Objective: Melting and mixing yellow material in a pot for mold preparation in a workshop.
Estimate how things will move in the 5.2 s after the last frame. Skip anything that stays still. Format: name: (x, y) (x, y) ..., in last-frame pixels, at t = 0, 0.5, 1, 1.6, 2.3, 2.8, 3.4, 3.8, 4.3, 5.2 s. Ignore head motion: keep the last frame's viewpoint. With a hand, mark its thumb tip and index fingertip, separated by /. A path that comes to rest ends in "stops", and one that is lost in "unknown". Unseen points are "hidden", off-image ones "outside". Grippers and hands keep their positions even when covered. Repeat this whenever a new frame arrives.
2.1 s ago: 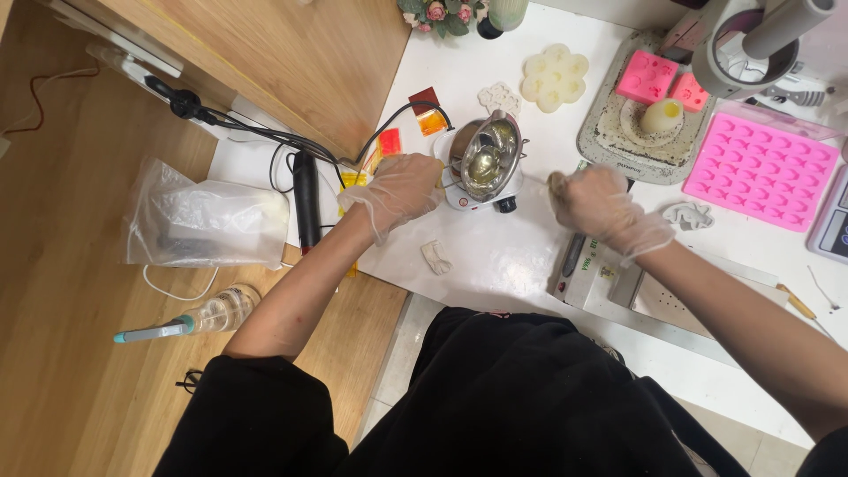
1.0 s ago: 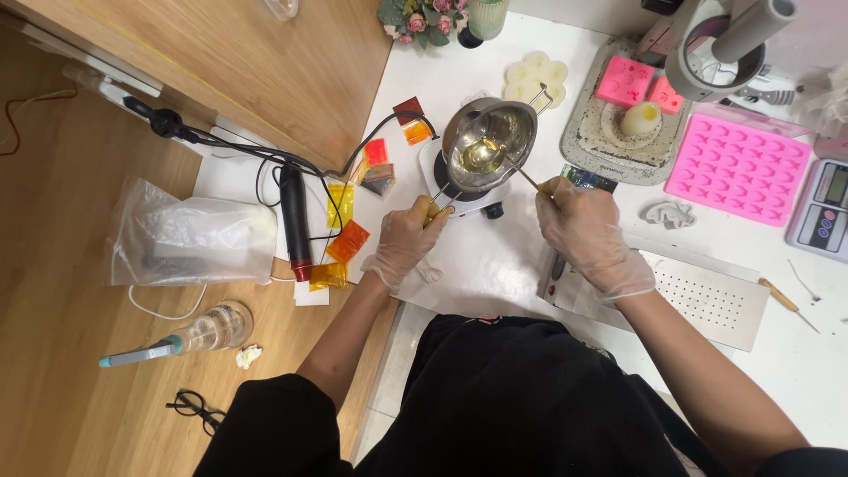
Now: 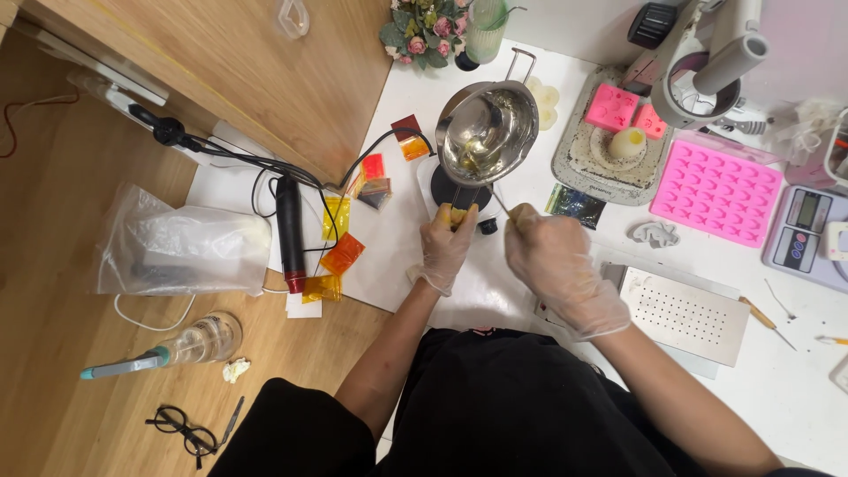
steel melting pot with wire handle: (486, 134) (476, 132) (467, 131) (451, 110) (493, 123) (531, 206) (514, 225) (512, 224) stops
small gold stirring spoon: (496, 196) (498, 196) (495, 186) (462, 175) (496, 115) (485, 159) (467, 183) (466, 180) (498, 174) (456, 189)
left hand: (477, 208)/(463, 228) (471, 207)/(459, 227) (466, 207)/(455, 229) (464, 190)/(455, 217) (463, 211)/(431, 222) (445, 239)/(417, 229) (425, 237)/(406, 227) (423, 236)/(406, 225) (421, 233)/(409, 226) (415, 234)/(397, 221)
right hand: (503, 226)/(518, 228) (507, 223)/(513, 226) (508, 211)/(518, 216) (475, 202)/(493, 223) (517, 101)/(531, 91) (491, 121)/(483, 128) (471, 146)/(474, 153) (470, 139)/(473, 147) (513, 146)/(517, 144) (463, 158)/(472, 158)

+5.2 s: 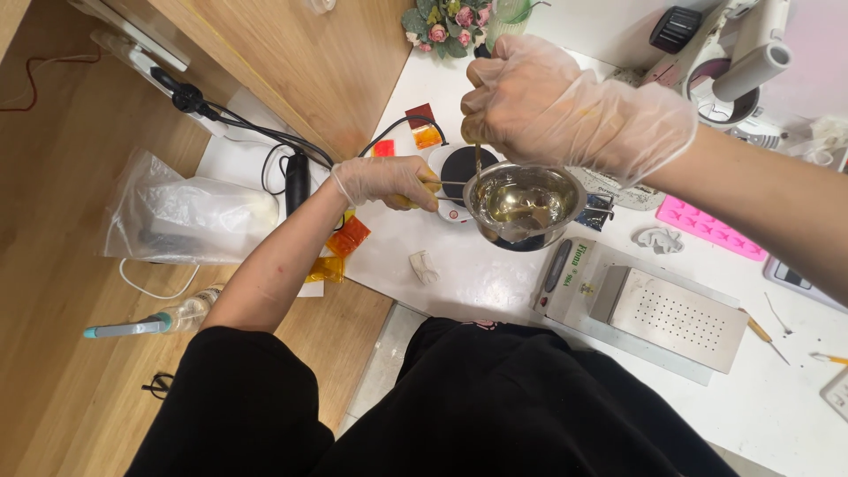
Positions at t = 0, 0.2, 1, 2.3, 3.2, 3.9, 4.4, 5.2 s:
steel melting pot with wire handle: (525, 204) (523, 203) (522, 196) (495, 137) (495, 139) (489, 167) (475, 165) (486, 164)
small gold stirring spoon: (478, 164) (477, 160) (477, 156) (533, 132) (546, 160) (522, 180) (510, 173) (515, 177)
left hand: (430, 210)/(413, 195) (430, 210)/(412, 191) (426, 204)/(406, 180) (427, 192)/(406, 194) (450, 200)/(418, 209) (444, 225)/(428, 229) (438, 221)/(421, 226) (416, 208)/(401, 208)
right hand: (489, 132)/(497, 134) (484, 128)/(494, 130) (484, 124)/(496, 128) (560, 140)/(581, 155) (569, 178)/(576, 201) (533, 187)/(538, 183) (527, 189)/(529, 184) (572, 200)/(579, 182)

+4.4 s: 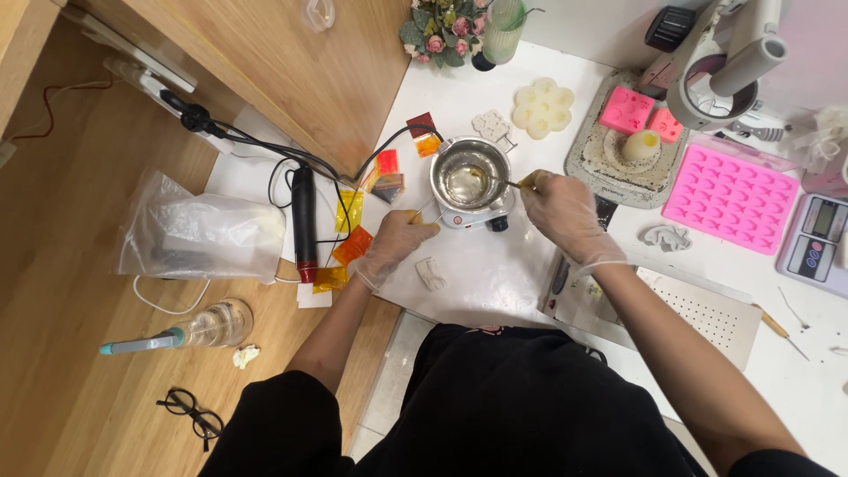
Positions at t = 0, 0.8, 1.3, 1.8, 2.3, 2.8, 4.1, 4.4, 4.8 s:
left hand: (438, 231)/(421, 236) (414, 219)/(401, 219) (402, 229)/(383, 220) (482, 245)/(467, 234) (562, 334)/(555, 379) (629, 387)/(623, 436) (610, 395)/(625, 404) stops
right hand: (522, 196)/(525, 192) (565, 205)/(572, 187) (636, 263)/(635, 237) (843, 319)/(808, 328) outside outside outside outside outside

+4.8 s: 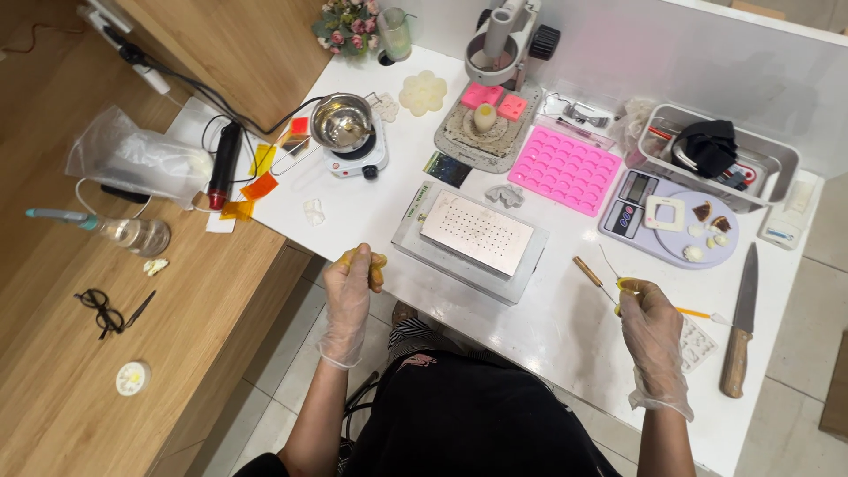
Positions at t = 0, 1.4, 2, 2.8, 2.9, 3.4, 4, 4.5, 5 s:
small gold stirring spoon: (355, 130) (356, 130) (326, 115) (323, 110) (322, 109) (325, 111) (317, 111) (332, 120) (324, 114)
left hand: (364, 247)/(381, 263) (232, 161)/(241, 173) (337, 142)/(349, 159) (352, 148)/(356, 161) (350, 150)/(353, 161) (339, 152)/(346, 163) stops
right hand: (623, 298)/(621, 289) (377, 132)/(400, 153) (356, 139)/(348, 146) (332, 120)/(328, 129) (329, 123)/(329, 129) (341, 129)/(341, 135) (337, 126)/(334, 135) (357, 129)/(354, 129) (349, 124)/(352, 123)

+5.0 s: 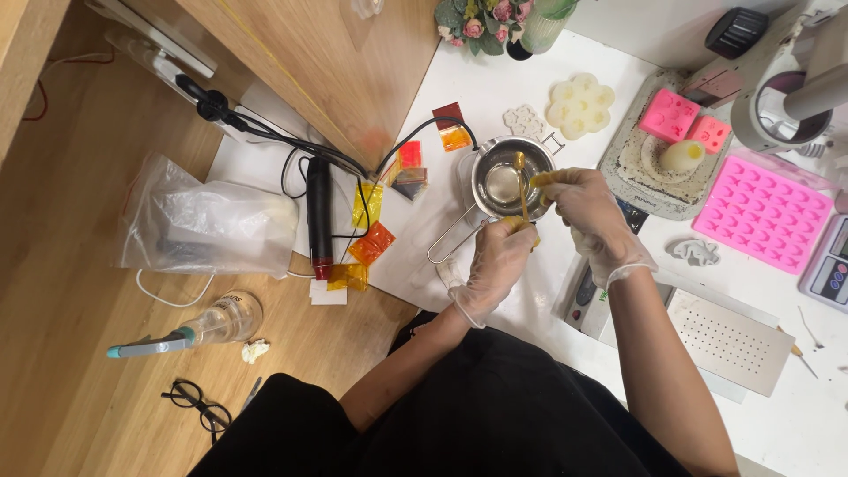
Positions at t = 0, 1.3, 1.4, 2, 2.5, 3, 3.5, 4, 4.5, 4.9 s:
small gold stirring spoon: (522, 189) (535, 199) (542, 194) (556, 197) (585, 203) (560, 180) (541, 191) (532, 190) (518, 181) (540, 180)
left hand: (533, 237)/(535, 248) (563, 245)/(557, 254) (539, 244)/(532, 241) (470, 227)/(465, 250) (461, 230)/(462, 249) (484, 221)/(476, 236) (483, 228)/(479, 239) (482, 233)/(475, 240) (481, 242)/(472, 236) (478, 238)/(468, 230)
right hand: (547, 196)/(537, 184) (538, 216)/(529, 229) (551, 219)/(538, 228) (580, 221)/(572, 228) (607, 217)/(608, 221) (579, 182)/(577, 175) (559, 188)/(561, 188) (547, 190)/(546, 188) (531, 192)/(530, 185) (554, 181)/(556, 172)

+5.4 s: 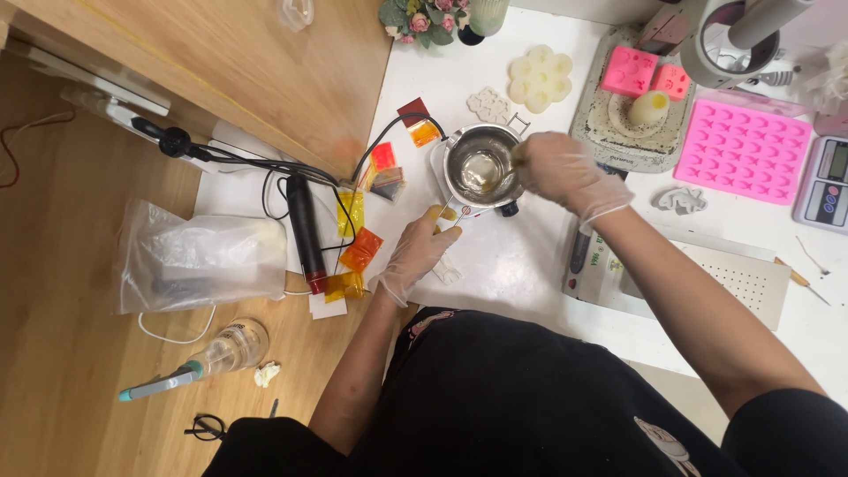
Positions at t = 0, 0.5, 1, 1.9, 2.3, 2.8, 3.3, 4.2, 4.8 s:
small gold stirring spoon: (504, 176) (506, 156) (509, 148) (515, 188) (527, 178) (478, 163) (515, 154) (529, 172) (529, 172)
left hand: (461, 231)/(452, 218) (463, 231)/(454, 223) (462, 234)/(451, 232) (461, 234)/(448, 233) (459, 230)/(450, 229) (460, 231)/(446, 221) (452, 231)/(439, 219) (415, 218)/(404, 205) (593, 258)/(580, 241)
right hand: (519, 167)/(519, 169) (522, 144)/(528, 158) (532, 162)/(537, 156) (539, 197)/(539, 189) (555, 188)/(543, 179) (497, 160)/(484, 160) (529, 158)/(521, 144) (717, 222)/(680, 254) outside/(834, 207)

